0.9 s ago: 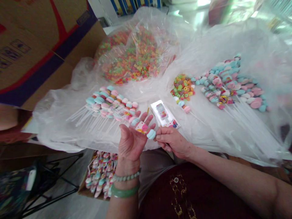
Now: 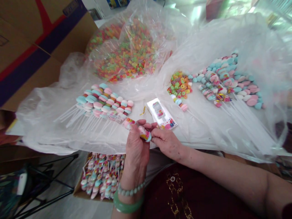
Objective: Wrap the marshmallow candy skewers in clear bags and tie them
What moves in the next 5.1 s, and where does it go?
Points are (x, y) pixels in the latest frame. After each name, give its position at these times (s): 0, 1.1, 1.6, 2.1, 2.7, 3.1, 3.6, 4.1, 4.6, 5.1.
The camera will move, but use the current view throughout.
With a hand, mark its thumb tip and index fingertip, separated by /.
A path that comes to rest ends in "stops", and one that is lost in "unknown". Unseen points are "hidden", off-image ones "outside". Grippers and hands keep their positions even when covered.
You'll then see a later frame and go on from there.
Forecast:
pastel marshmallow skewer: (138, 130) (138, 126) (138, 124) (139, 124) (133, 127) (132, 121) (133, 121) (139, 114) (134, 124) (136, 124)
clear printed candy bag: (133, 126) (132, 123) (133, 121) (135, 121) (129, 125) (129, 119) (131, 120) (138, 113) (133, 123) (135, 123)
left hand: (131, 122)/(143, 122) (141, 122)/(151, 123) (143, 122)/(150, 123) (146, 122)/(157, 119) (131, 122)/(134, 120) (145, 125)/(148, 126) (145, 132)/(147, 135) (155, 135)/(157, 141) (144, 132)/(139, 132) (143, 133)/(142, 132)
right hand: (151, 139)/(152, 144) (155, 134)/(148, 131) (155, 132)/(156, 136) (153, 129)/(156, 135) (156, 140)/(157, 146) (154, 134)/(155, 139) (155, 138)/(156, 142) (158, 128)/(157, 132) (154, 137)/(154, 142) (155, 136)/(155, 142)

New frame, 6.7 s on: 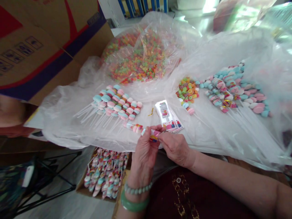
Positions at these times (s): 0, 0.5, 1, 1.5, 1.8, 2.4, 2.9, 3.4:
pastel marshmallow skewer: (138, 129) (137, 133) (127, 136) (128, 131) (129, 124) (130, 126) stops
clear printed candy bag: (140, 130) (138, 134) (129, 136) (129, 132) (129, 126) (130, 128) stops
gold twist tie: (152, 111) (152, 111) (152, 111) (152, 111) (152, 112) (151, 115) (144, 120) (141, 139)
left hand: (149, 127)/(155, 129) (149, 137)/(162, 137) (144, 131)/(151, 128) (142, 141)/(148, 152) (133, 137)/(136, 140) (132, 139)/(136, 143) (132, 140)/(135, 144) (135, 138)/(135, 146)
right hand: (161, 139)/(158, 142) (152, 146)/(155, 149) (145, 140)/(147, 144) (135, 137)/(135, 128) (144, 119)/(140, 119) (151, 112)/(149, 114) (141, 122)/(140, 125) (141, 143)/(138, 143)

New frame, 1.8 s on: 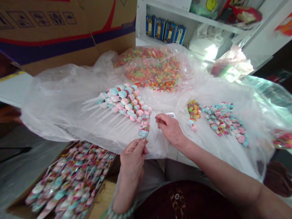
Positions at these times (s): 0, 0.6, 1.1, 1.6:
gold twist tie: (159, 120) (159, 122) (157, 125) (149, 144)
left hand: (147, 139)/(147, 143) (145, 141)/(146, 146) (145, 142)/(145, 147) (148, 141)/(146, 149)
right hand: (158, 124)/(154, 123) (161, 120)/(158, 121) (158, 126)/(155, 129) (151, 147)/(147, 147)

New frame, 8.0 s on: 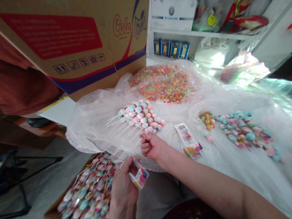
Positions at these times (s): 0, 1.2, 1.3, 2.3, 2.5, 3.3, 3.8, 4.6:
pastel marshmallow skewer: (154, 127) (177, 135) (177, 136) (161, 160) (160, 160) (161, 162) (162, 157) (159, 155)
clear printed candy bag: (134, 168) (172, 152) (172, 150) (135, 151) (136, 152) (142, 154) (148, 152) (143, 152)
left hand: (134, 155)/(134, 157) (177, 146)/(174, 149) (178, 148)/(174, 150) (131, 148)/(134, 147) unknown
right hand: (142, 137)/(142, 138) (180, 158)/(186, 163) (180, 158)/(187, 163) (181, 170)/(186, 181) (181, 169)/(182, 180) (180, 168)/(183, 177) (178, 164)/(184, 174) (176, 164)/(173, 169)

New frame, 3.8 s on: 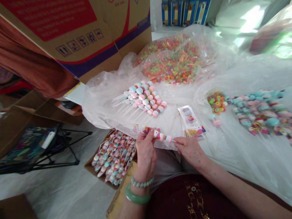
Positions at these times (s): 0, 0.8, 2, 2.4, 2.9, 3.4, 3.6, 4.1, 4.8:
pastel marshmallow skewer: (159, 136) (157, 134) (158, 133) (158, 133) (158, 130) (160, 124) (164, 115) (168, 108) (170, 101)
clear printed candy bag: (146, 131) (142, 130) (145, 123) (145, 128) (150, 123) (149, 116) (154, 110) (161, 103) (164, 93)
left hand: (155, 128)/(152, 130) (144, 128)/(145, 128) (151, 122)/(155, 122) (149, 126)/(154, 126) (158, 125)/(161, 128) (147, 108)/(152, 108) (150, 104)/(156, 104) (165, 94)/(164, 96) (168, 90)/(170, 94)
right hand: (176, 143)/(179, 152) (172, 143)/(169, 146) (173, 143)/(173, 145) (173, 142)/(173, 144) (171, 142)/(170, 147) (178, 138)/(176, 139) (182, 129)/(180, 132) (183, 124)/(182, 124) (187, 123)/(180, 124)

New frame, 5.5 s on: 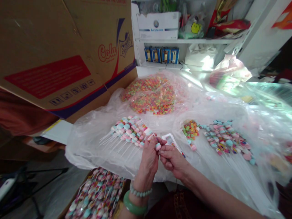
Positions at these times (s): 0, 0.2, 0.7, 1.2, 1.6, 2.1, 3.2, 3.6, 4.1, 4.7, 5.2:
pastel marshmallow skewer: (152, 138) (152, 138) (149, 140) (147, 138) (148, 138) (152, 141) (149, 153) (158, 146) (145, 143) (146, 143) (160, 139)
clear printed candy bag: (147, 132) (149, 133) (147, 138) (146, 138) (148, 137) (153, 142) (149, 155) (158, 147) (144, 145) (145, 145) (160, 141)
gold twist tie: hidden hidden hidden hidden hidden hidden hidden hidden (163, 145) (164, 144) (160, 152)
left hand: (156, 136)/(157, 137) (154, 138)/(156, 135) (146, 130)/(149, 131) (151, 133)/(150, 134) (160, 140)/(158, 143) (167, 152)/(164, 154) (157, 159)/(158, 161) (156, 157)/(157, 164) (144, 155)/(145, 161) (146, 155)/(147, 160) (160, 150)/(159, 158)
right hand: (159, 152)/(159, 153) (159, 151)/(160, 152) (157, 151)/(158, 153) (160, 152)/(161, 155) (165, 150)/(164, 144) (166, 151)/(161, 146) (156, 160)/(157, 164) (155, 149)/(157, 149) (163, 139)/(161, 142) (163, 136)/(161, 138) (163, 146)/(160, 149)

